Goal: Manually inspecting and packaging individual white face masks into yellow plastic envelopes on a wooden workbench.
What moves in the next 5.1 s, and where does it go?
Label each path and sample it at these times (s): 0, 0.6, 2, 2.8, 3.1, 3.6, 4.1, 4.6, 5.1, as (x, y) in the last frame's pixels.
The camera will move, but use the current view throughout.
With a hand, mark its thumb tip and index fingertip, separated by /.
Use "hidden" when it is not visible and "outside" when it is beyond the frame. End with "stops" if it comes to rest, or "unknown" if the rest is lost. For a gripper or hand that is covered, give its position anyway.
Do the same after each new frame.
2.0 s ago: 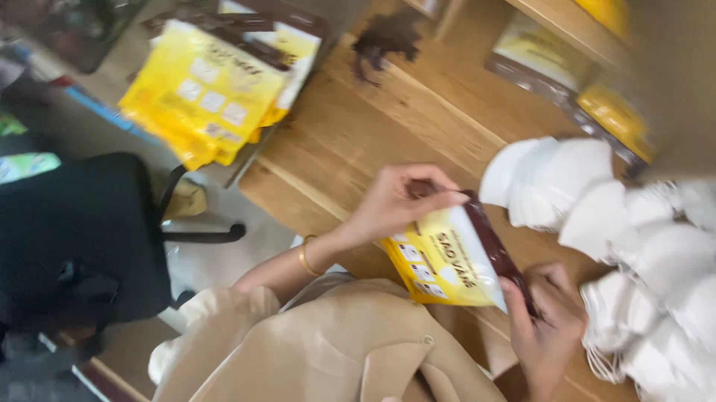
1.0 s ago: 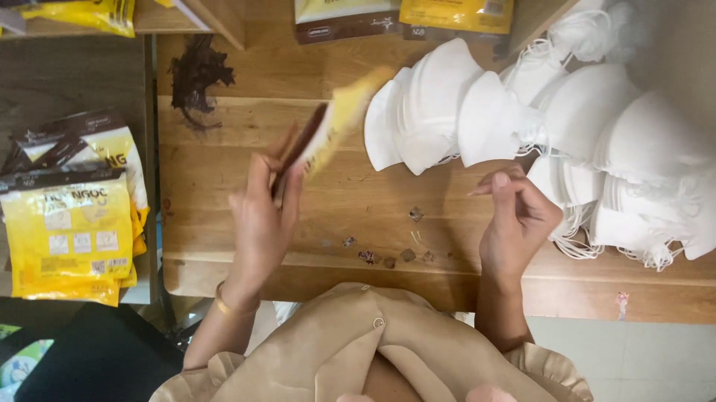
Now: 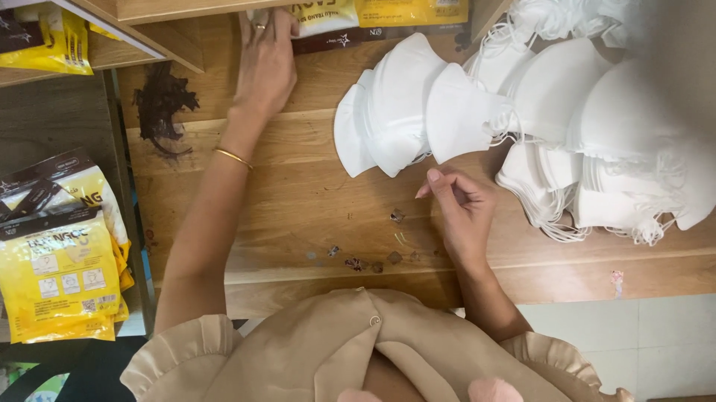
yellow and brown mask packet: (319, 22) (287, 44) hidden hidden hidden hidden hidden hidden hidden
small stack of white face masks: (459, 115) (460, 110) (328, 189) (329, 185) (331, 178) (316, 171) (333, 176) stops
white folded face mask: hidden (398, 104) (403, 106) (396, 109) (390, 147) (280, 198) hidden hidden hidden
left hand: (270, 52)/(294, 34) (335, 169)/(295, 114) (295, 190)/(331, 163) (268, 173)/(325, 158) (273, 173)/(329, 155) (291, 163)/(300, 144) (285, 161)/(319, 150) (289, 164)/(323, 159) (276, 166)/(322, 156)
right hand: (431, 173)/(423, 196) (422, 171)/(447, 117) (379, 132)/(397, 94) (418, 118)/(397, 93) (387, 163)/(384, 134) (293, 228)/(278, 216) (299, 246)/(284, 202) (298, 252)/(290, 202) (298, 248)/(288, 206)

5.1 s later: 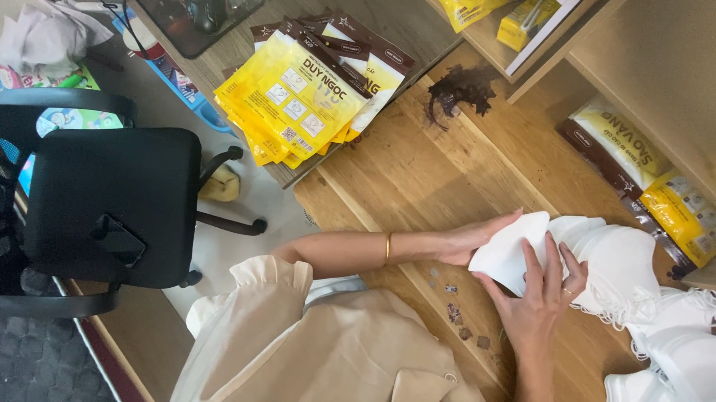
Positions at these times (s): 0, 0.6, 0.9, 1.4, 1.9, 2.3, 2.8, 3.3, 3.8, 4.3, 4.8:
left hand: (525, 210)/(546, 235) (523, 227)/(543, 240) (522, 224)/(538, 237) (524, 226)/(543, 242) (524, 229)/(540, 243) (524, 230)/(538, 245) (524, 229)/(545, 244) (524, 228)/(543, 243) (524, 230)/(543, 245) (524, 230)/(539, 244) (524, 220)/(547, 239)
right hand: (475, 269)/(523, 245) (568, 272)/(610, 252) (595, 269)/(645, 260) (575, 261)/(587, 238) (584, 265)/(590, 242) (588, 266)/(590, 245) (590, 269)/(592, 246) (592, 270)/(597, 251) (592, 269)/(601, 253) (598, 273)/(607, 253) (613, 274)/(617, 257)

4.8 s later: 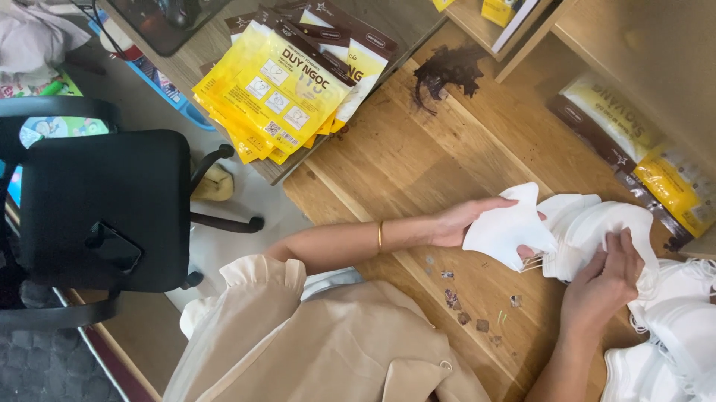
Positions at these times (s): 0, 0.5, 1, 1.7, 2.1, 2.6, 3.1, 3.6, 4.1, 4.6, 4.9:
white folded face mask: (615, 236) (612, 240) (657, 267) (524, 227) hidden hidden hidden hidden hidden hidden hidden
left hand: (516, 201)/(541, 218) (509, 186)/(542, 212) (510, 188)/(541, 209) (510, 194)/(529, 218) (512, 192)/(541, 211) (513, 198)/(530, 218) (515, 200)/(531, 219) (519, 202)/(537, 218) (517, 197)/(542, 217) (518, 203)/(545, 208) (520, 209)/(549, 214)
right hand: (608, 249)/(612, 232) (646, 265)/(648, 246) (662, 312)/(677, 284) (495, 250)/(492, 234) (464, 247)/(478, 233) (470, 252)/(496, 227) (473, 254)/(512, 226) (472, 254)/(512, 226) (477, 255)/(521, 227) (582, 249)/(612, 233) (568, 245)/(598, 226)

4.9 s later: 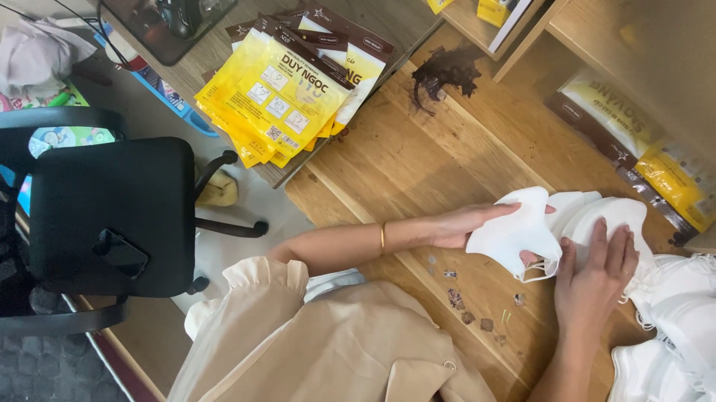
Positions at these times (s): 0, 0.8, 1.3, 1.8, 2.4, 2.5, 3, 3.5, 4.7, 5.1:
white folded face mask: (611, 232) (609, 231) (614, 231) (611, 228) (610, 227) (610, 228) (614, 227) (626, 230) (520, 224) hidden
left hand: (522, 205)/(551, 210) (519, 202)/(546, 208) (519, 201)/(546, 208) (522, 202)/(548, 209) (521, 201)/(550, 210) (521, 202)/(550, 210) (522, 203)/(550, 211) (518, 197)/(544, 215) (512, 188)/(536, 207) (512, 189)/(537, 203)
right hand: (571, 240)/(601, 221) (580, 238)/(605, 222) (574, 238)/(601, 227) (593, 241)/(602, 228) (592, 241)/(603, 229) (594, 242)/(603, 230) (607, 252)/(605, 231) (623, 256)/(643, 234) (525, 247)/(512, 226) (462, 253)/(513, 219)

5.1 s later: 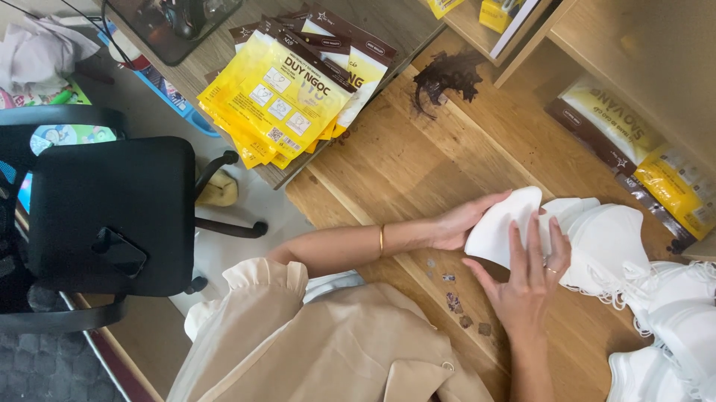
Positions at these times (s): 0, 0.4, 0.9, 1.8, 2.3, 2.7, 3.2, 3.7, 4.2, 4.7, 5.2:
left hand: (513, 193)/(537, 208) (515, 200)/(535, 219) (518, 196)/(535, 220) (517, 198)/(536, 225) (517, 196)/(545, 229) (517, 196)/(539, 225) (517, 196)/(543, 226) (518, 197)/(543, 228) (517, 197)/(546, 231) (518, 198)/(544, 228) (517, 197)/(540, 227)
right hand: (462, 256)/(513, 224) (472, 257)/(534, 223) (472, 255)/(525, 224) (521, 257)/(552, 228) (571, 244)/(586, 225) (576, 244)/(584, 224) (581, 246)/(592, 226) (577, 244)/(597, 229) (584, 247)/(595, 234) (577, 244)/(595, 234) (577, 245)/(595, 234)

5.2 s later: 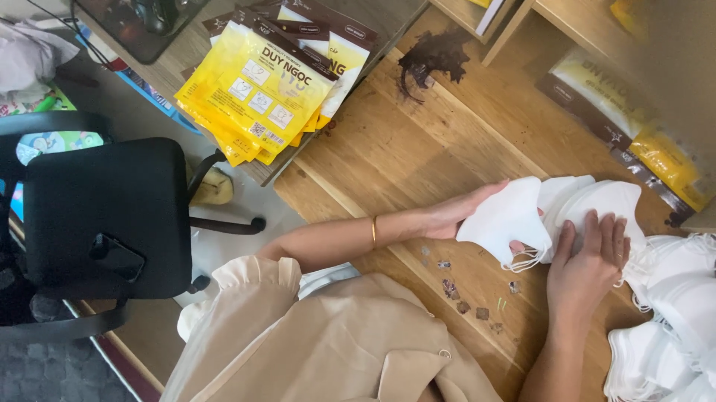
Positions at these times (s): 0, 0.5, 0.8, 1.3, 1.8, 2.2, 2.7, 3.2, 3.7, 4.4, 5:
white folded face mask: (602, 216) (603, 215) (602, 215) (612, 213) (660, 235) (543, 219) (511, 215) hidden hidden hidden hidden
left hand: (509, 181)/(533, 210) (509, 181)/(540, 213) (509, 181)/(539, 214) (508, 182)/(530, 208) (506, 177)/(533, 202) (503, 175)/(526, 201) (503, 179)/(527, 196) (509, 184)/(529, 199) (509, 186)/(527, 206) (509, 188)/(525, 211) (511, 183)/(531, 201)
right hand: (572, 226)/(590, 213) (574, 227)/(589, 214) (581, 227)/(591, 214) (614, 246)/(619, 213) (656, 250)/(666, 234) (552, 241)/(545, 218) (516, 237)/(504, 216) (468, 240)/(505, 213) (470, 243)/(512, 214) stops

